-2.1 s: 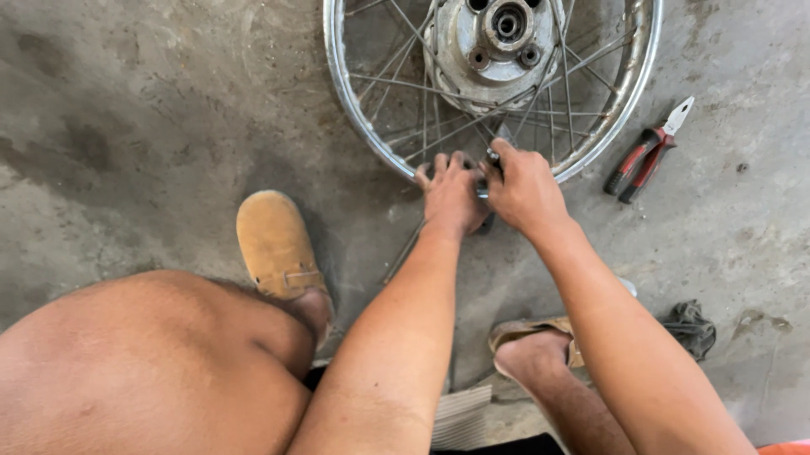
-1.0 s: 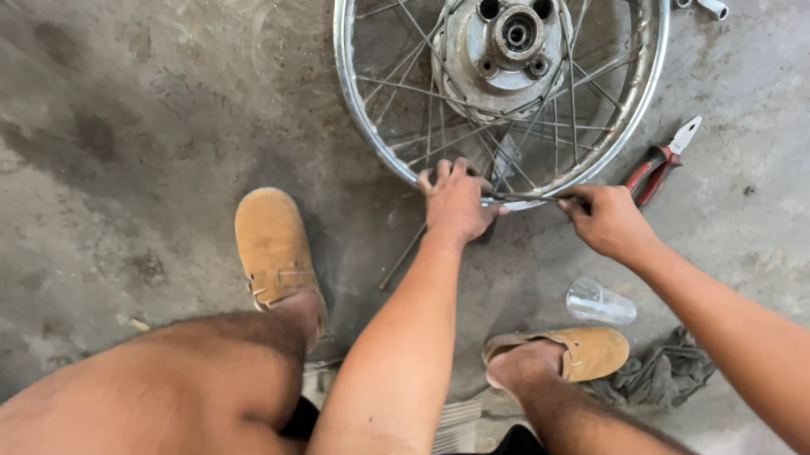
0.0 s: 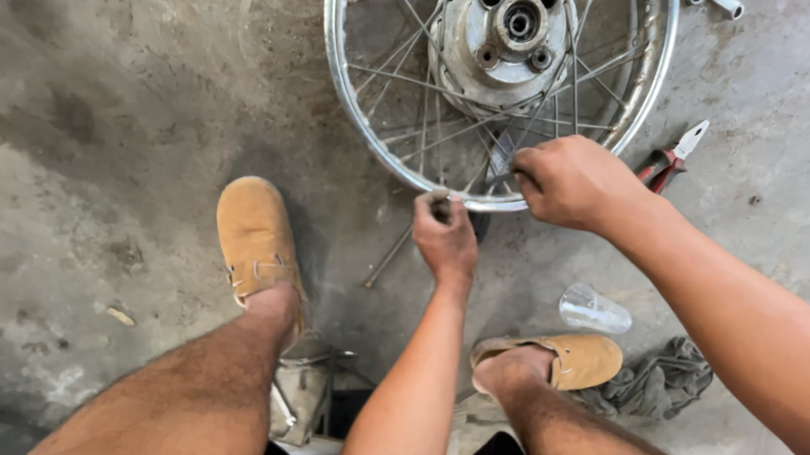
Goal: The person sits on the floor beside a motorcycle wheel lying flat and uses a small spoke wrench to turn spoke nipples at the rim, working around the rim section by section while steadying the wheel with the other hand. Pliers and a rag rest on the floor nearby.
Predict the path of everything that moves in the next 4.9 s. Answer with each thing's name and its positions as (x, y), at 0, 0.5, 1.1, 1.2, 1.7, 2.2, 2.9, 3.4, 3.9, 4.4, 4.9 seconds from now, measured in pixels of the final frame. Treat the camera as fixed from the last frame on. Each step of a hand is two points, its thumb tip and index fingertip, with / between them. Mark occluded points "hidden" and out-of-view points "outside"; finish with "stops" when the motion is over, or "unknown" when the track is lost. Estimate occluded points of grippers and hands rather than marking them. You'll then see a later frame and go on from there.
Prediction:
small metal spoke wrench: (506, 177) (474, 176) (520, 181) (526, 184) (514, 192) (483, 186) (505, 188) (521, 190) (494, 183) (520, 186) (477, 195)
left hand: (458, 202)/(447, 196) (485, 205)/(464, 187) (499, 200)/(479, 182) (496, 204)/(480, 181) (497, 203)/(481, 188) (494, 207)/(483, 186) (466, 196)/(470, 186) (501, 208)/(485, 191) (496, 208)/(485, 189) (501, 207)/(483, 189) (485, 213)/(484, 192)
right hand: (518, 184)/(530, 178) (491, 183)/(501, 176) (540, 186)/(536, 178) (571, 196)/(548, 179) (547, 205)/(534, 188) (506, 203)/(503, 188) (446, 195)/(440, 189) (543, 199)/(551, 183) (503, 189)/(511, 182) (534, 198)/(535, 184) (494, 207)/(492, 194)

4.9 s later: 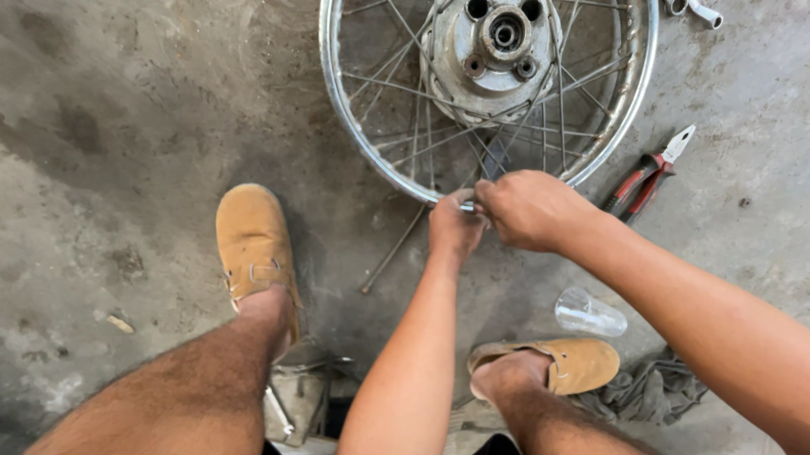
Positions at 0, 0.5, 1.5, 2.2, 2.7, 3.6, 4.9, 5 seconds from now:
small metal spoke wrench: (477, 202) (487, 191) (504, 190) hidden hidden (468, 189) hidden hidden
right hand: (493, 214)/(492, 201) (495, 197)/(501, 189) (517, 205)/(516, 191) (485, 198)/(492, 213) (447, 168)/(456, 177) (493, 187)/(495, 187) (451, 175)/(459, 178) (472, 180)/(479, 190)

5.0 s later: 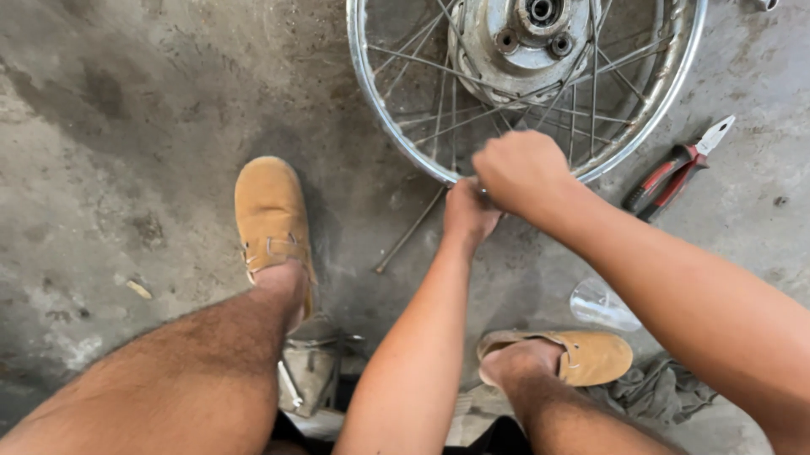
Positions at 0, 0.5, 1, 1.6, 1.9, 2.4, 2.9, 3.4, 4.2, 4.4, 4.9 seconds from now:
small metal spoke wrench: hidden (502, 182) (532, 191) (520, 182) (517, 184) (531, 192) (504, 175) (515, 178) (531, 184) (526, 180) (509, 171)
left hand: (503, 206)/(499, 187) (520, 211)/(506, 184) (521, 211)/(505, 187) (523, 208)/(507, 181) (523, 212)/(507, 185) (521, 211)/(507, 186) (521, 209)/(506, 183) (480, 186)/(495, 190) (518, 211)/(505, 184) stops
right hand: (497, 168)/(504, 179) (520, 177)/(529, 175) (548, 201)/(554, 193) (537, 192)/(544, 180) (537, 195)/(544, 186) (550, 203)/(550, 195) (523, 177)/(524, 163) (496, 183)/(502, 196) (546, 192)/(550, 181) (541, 189)/(546, 183) (525, 178)/(538, 172)

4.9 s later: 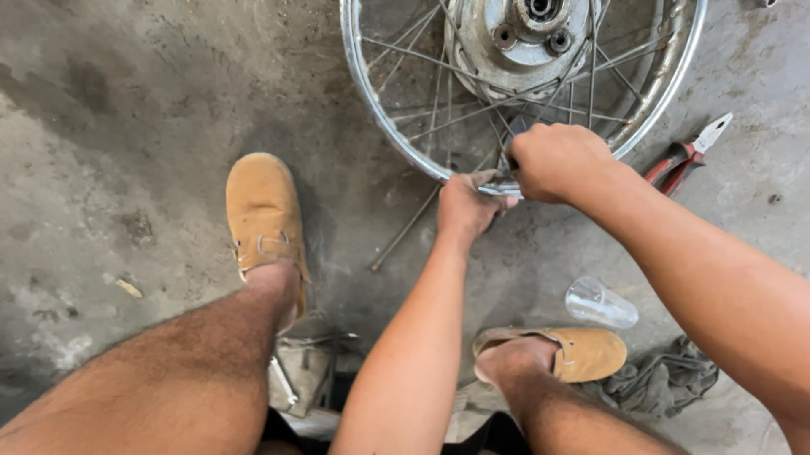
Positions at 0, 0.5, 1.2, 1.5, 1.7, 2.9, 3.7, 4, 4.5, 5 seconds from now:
small metal spoke wrench: (509, 171) (511, 173) (514, 175) (505, 175) (487, 180) hidden (523, 177) (509, 179) (486, 182) hidden
left hand: (515, 207)/(500, 179) (512, 203)/(502, 198) (524, 210)/(508, 182) (523, 210)/(504, 181) (516, 212)/(505, 192) (521, 208)/(505, 184) (523, 209)/(507, 181) (522, 207)/(511, 203) (503, 197)/(508, 189) (518, 200)/(509, 188)
right hand: (524, 178)/(538, 172) (481, 151)/(488, 154) (535, 183)/(544, 182) (526, 184)/(534, 177) (506, 175)/(512, 174) (496, 157)/(494, 152) (536, 181)/(549, 175) (501, 158)/(505, 158) (515, 178)/(517, 181) (482, 161)/(483, 170)

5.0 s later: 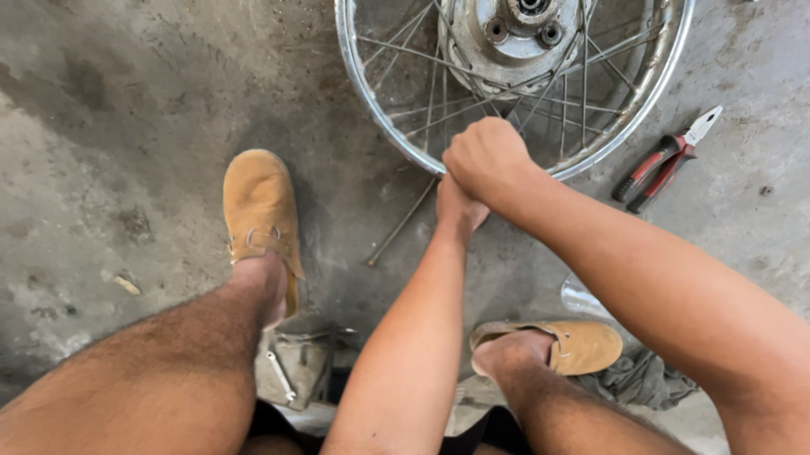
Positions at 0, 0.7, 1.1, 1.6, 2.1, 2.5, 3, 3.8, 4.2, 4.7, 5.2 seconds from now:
small metal spoke wrench: hidden hidden (489, 168) (483, 173) (486, 170) (489, 168) (492, 165) (515, 173) (526, 177) hidden hidden
left hand: (508, 195)/(499, 183) (508, 198)/(502, 193) (512, 197)/(496, 177) (510, 201)/(495, 177) (499, 194)/(495, 183) (499, 189)/(498, 175) (512, 197)/(496, 171) (498, 184)/(502, 188) (512, 195)/(501, 174) (498, 200)/(497, 187) (485, 201)/(488, 199)
right hand: (471, 156)/(473, 165) (487, 157)/(490, 157) (514, 163)/(517, 158) (508, 164)/(513, 161) (456, 161)/(463, 168) (502, 188)/(502, 200) (517, 166)/(522, 166) (505, 191)/(511, 209) (543, 184)/(549, 180) (468, 156)/(476, 153) (461, 159)/(467, 168)

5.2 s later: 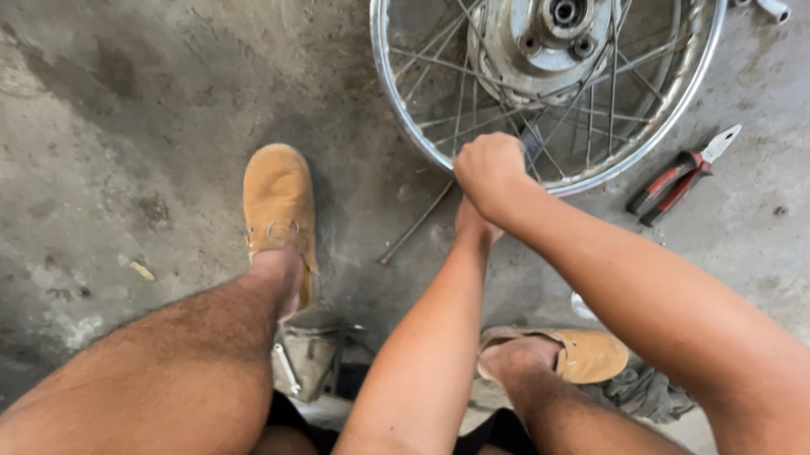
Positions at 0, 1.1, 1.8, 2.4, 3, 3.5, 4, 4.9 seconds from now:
small metal spoke wrench: hidden (524, 173) hidden hidden (545, 189) (547, 185) (506, 186) (506, 187)
left hand: (498, 205)/(500, 203) (534, 205)/(515, 177) (528, 206)/(519, 195) (511, 219)/(510, 204) (541, 201)/(526, 182) (535, 198)/(522, 182) (471, 177)/(485, 168) (469, 172)/(489, 166)
right hand: (475, 162)/(481, 171) (550, 169)/(553, 165) (512, 168)/(514, 162) (488, 173)/(493, 186) (558, 197)/(565, 190) (568, 192)/(574, 184) (530, 205)/(540, 208) (482, 194)/(488, 195)

